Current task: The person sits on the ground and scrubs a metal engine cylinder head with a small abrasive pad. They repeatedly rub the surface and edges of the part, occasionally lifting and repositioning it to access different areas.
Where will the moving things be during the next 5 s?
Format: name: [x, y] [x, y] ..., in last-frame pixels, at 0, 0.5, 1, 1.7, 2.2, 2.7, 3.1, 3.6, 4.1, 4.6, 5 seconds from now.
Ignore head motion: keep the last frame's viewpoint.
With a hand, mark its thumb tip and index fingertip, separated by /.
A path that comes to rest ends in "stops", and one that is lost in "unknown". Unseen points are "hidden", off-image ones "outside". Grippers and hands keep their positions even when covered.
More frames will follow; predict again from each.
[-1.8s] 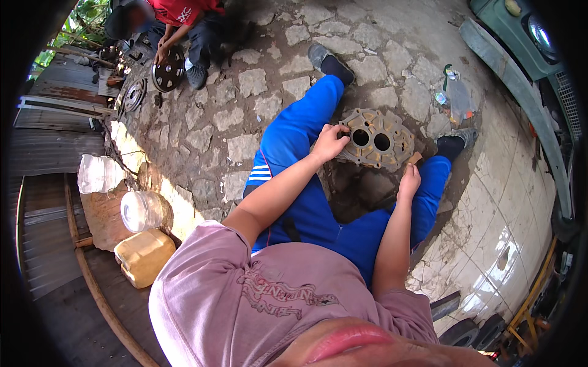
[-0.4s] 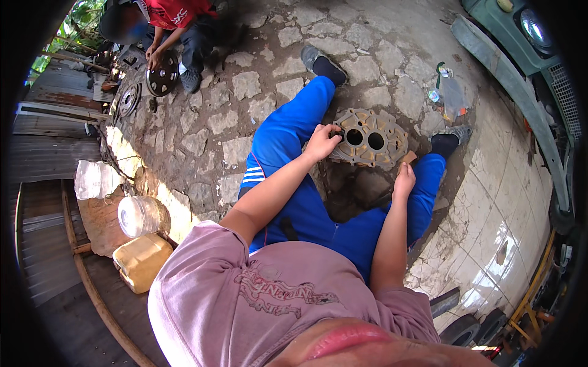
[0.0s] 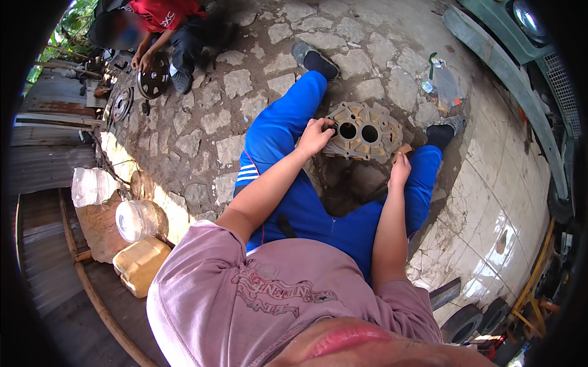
right hand: [400, 153]/[396, 153] [399, 154]/[396, 154] [399, 154]/[396, 153] [397, 154]/[394, 153] [396, 153]/[395, 153] [396, 152]/[393, 153] [397, 149]/[395, 150] [391, 151]/[394, 145] [387, 157]/[388, 153] stops

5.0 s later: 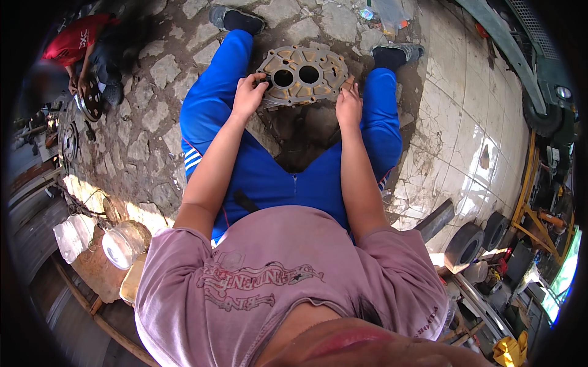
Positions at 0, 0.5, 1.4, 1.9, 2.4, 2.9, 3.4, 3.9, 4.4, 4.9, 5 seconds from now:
small brown abrasive pad: [349, 82] [348, 84] [342, 82] [340, 85] [339, 87] [293, 95] [303, 94] [307, 94] [304, 97] [312, 95] [304, 99]
left hand: [266, 83]/[263, 76] [265, 83]/[264, 76] [254, 86]/[246, 71] [253, 82]/[251, 71] [262, 87]/[268, 73] [264, 86]/[266, 68] [263, 80]/[264, 71] stops
right hand: [340, 94]/[340, 93] [340, 94]/[340, 91] [339, 86]/[340, 83] [338, 92]/[340, 89] [336, 91]/[339, 84] [295, 111]/[296, 96] [298, 113]/[305, 92] [301, 110]/[307, 94] [294, 113]/[301, 97] [303, 105]/[311, 92] [299, 108]/[305, 95]

